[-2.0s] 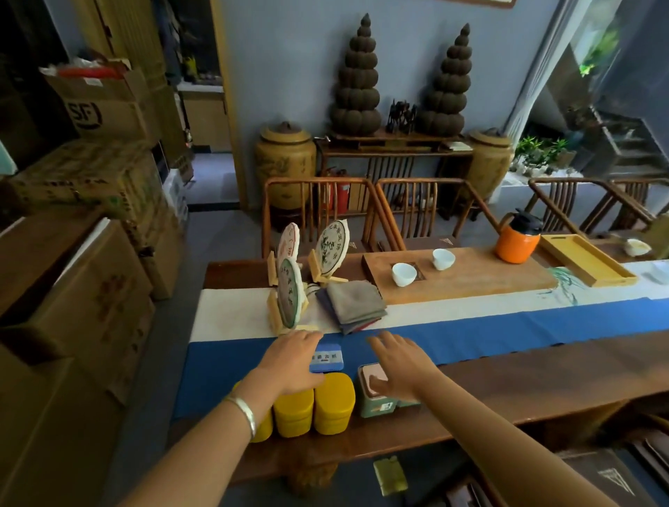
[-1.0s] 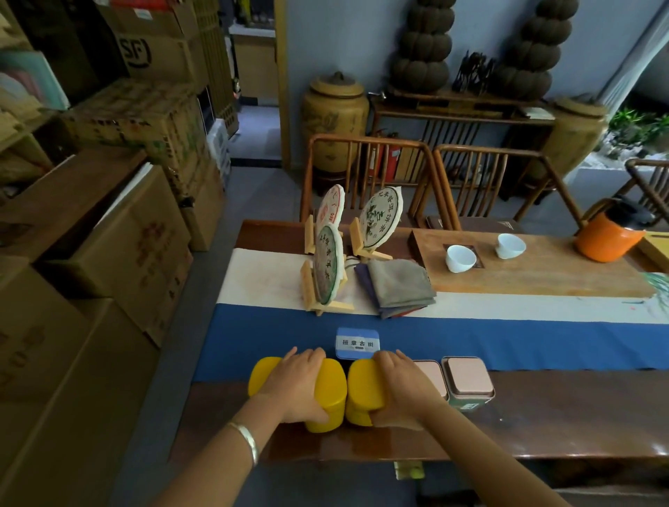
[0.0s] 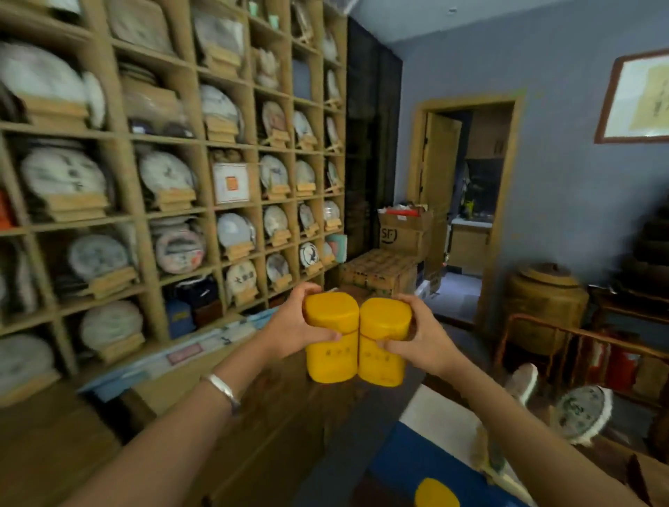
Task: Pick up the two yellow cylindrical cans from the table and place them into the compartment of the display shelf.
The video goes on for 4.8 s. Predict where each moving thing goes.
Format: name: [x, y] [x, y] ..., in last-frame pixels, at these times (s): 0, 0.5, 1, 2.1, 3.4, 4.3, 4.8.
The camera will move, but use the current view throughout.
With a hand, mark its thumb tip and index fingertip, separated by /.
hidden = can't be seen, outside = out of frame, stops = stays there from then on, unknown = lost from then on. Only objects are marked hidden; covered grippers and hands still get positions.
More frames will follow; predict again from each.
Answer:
yellow cylindrical can: [332, 337] outside outside outside outside outside outside
yellow cylindrical can: [384, 341] [3, 353] outside outside outside outside outside
left hand: [341, 335]/[324, 287] outside outside outside outside outside outside
right hand: [378, 345]/[391, 295] outside/[17, 292] outside outside outside outside outside

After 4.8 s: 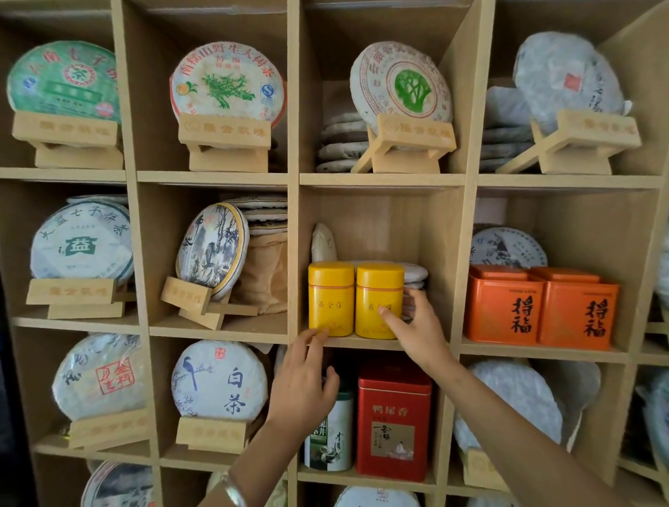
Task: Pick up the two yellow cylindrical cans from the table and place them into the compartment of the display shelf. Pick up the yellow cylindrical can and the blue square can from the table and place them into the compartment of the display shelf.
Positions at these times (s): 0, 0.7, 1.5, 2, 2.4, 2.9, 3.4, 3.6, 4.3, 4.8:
left hand: [330, 368]/[326, 331] [341, 377]/[354, 344] [349, 367]/[359, 330] [461, 425]/[470, 382] unknown
right hand: [378, 307]/[394, 287] [372, 329]/[385, 297] [384, 335]/[402, 298] [531, 432]/[536, 388] unknown

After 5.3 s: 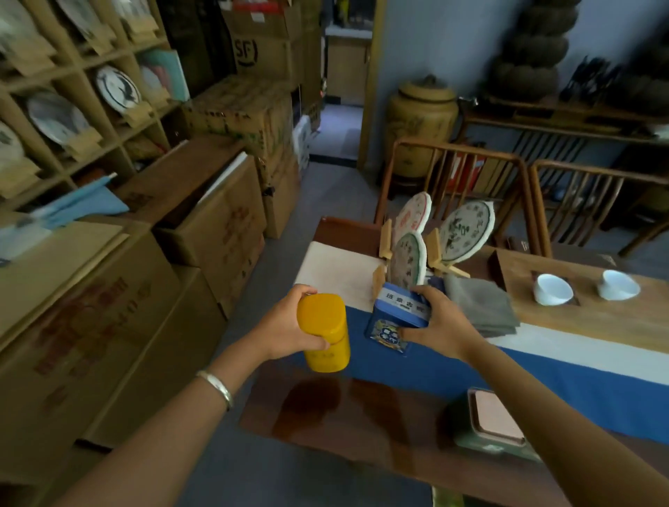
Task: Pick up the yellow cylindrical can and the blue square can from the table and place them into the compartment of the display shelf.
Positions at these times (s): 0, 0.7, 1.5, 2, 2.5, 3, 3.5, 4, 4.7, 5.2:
blue square can: [397, 319] outside hidden hidden hidden hidden hidden hidden hidden hidden
right hand: [398, 334]/[409, 294] outside unknown

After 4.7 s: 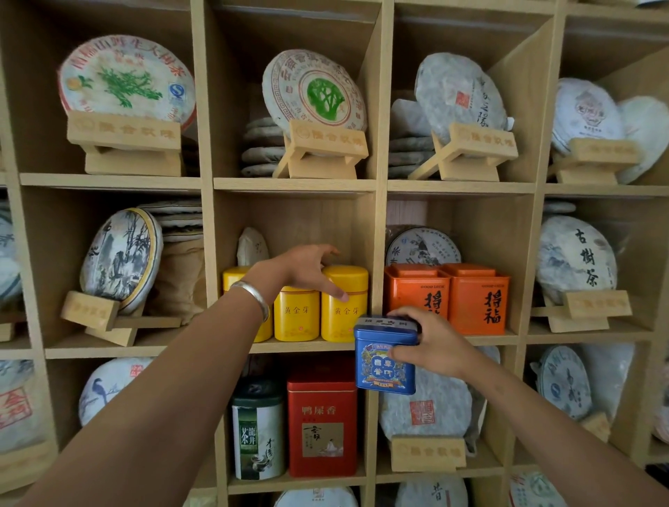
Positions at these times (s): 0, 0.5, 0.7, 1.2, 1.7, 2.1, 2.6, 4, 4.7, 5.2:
blue square can: [386, 355] [386, 353] [387, 336] [318, 241] [297, 236] [300, 244] stops
left hand: [346, 297]/[339, 252] [343, 296]/[338, 253] [341, 263]/[331, 242] [301, 255]/[298, 233] [286, 249]/[282, 234] [290, 256]/[278, 237] [290, 257]/[274, 239] [335, 381]/[343, 332] [318, 353]/[324, 305] [275, 333]/[275, 287]
right hand: [388, 355]/[383, 321] [389, 352]/[384, 320] [392, 334]/[387, 299] [323, 233]/[338, 202] [302, 226]/[323, 204] [302, 232]/[322, 212] [301, 233]/[315, 220] [359, 388]/[349, 331] [345, 363]/[336, 309] [316, 331]/[310, 281]

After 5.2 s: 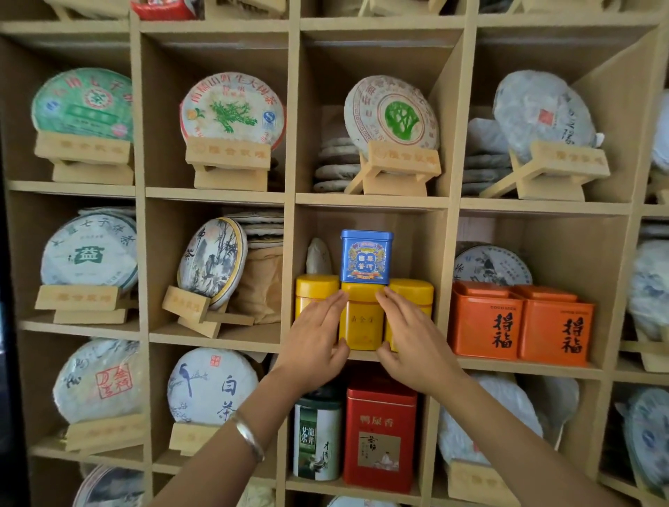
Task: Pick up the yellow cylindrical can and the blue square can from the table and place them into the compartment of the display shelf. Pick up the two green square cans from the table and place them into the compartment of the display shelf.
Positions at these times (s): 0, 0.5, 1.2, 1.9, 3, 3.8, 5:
left hand: [344, 339]/[345, 296] [450, 448]/[463, 394] unknown
right hand: [382, 342]/[378, 293] [568, 493]/[587, 419] unknown

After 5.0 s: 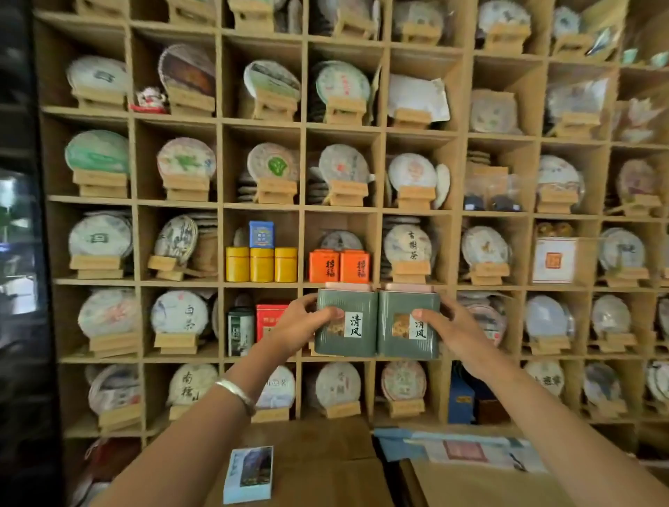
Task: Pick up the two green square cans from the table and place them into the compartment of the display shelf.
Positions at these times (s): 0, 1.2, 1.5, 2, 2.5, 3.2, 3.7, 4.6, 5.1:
green square can with pink lid: [346, 321] [325, 228] [325, 229] [325, 231] [325, 235] stops
green square can with pink lid: [408, 322] [354, 230] [354, 230] [354, 231] [351, 235] stops
left hand: [343, 313]/[335, 302] [322, 222]/[314, 219] [322, 225]/[312, 218] [322, 225]/[315, 222] [322, 229]/[317, 227] [323, 230]/[317, 230] [323, 230]/[317, 231] [324, 228]/[315, 230] [326, 225]/[313, 228]
right hand: [411, 312]/[415, 293] [356, 223]/[364, 218] [355, 223]/[362, 218] [355, 225]/[359, 221] [352, 228]/[357, 225] [356, 228]/[354, 232] [359, 229]/[354, 233] [358, 228]/[356, 234] [355, 225]/[358, 232]

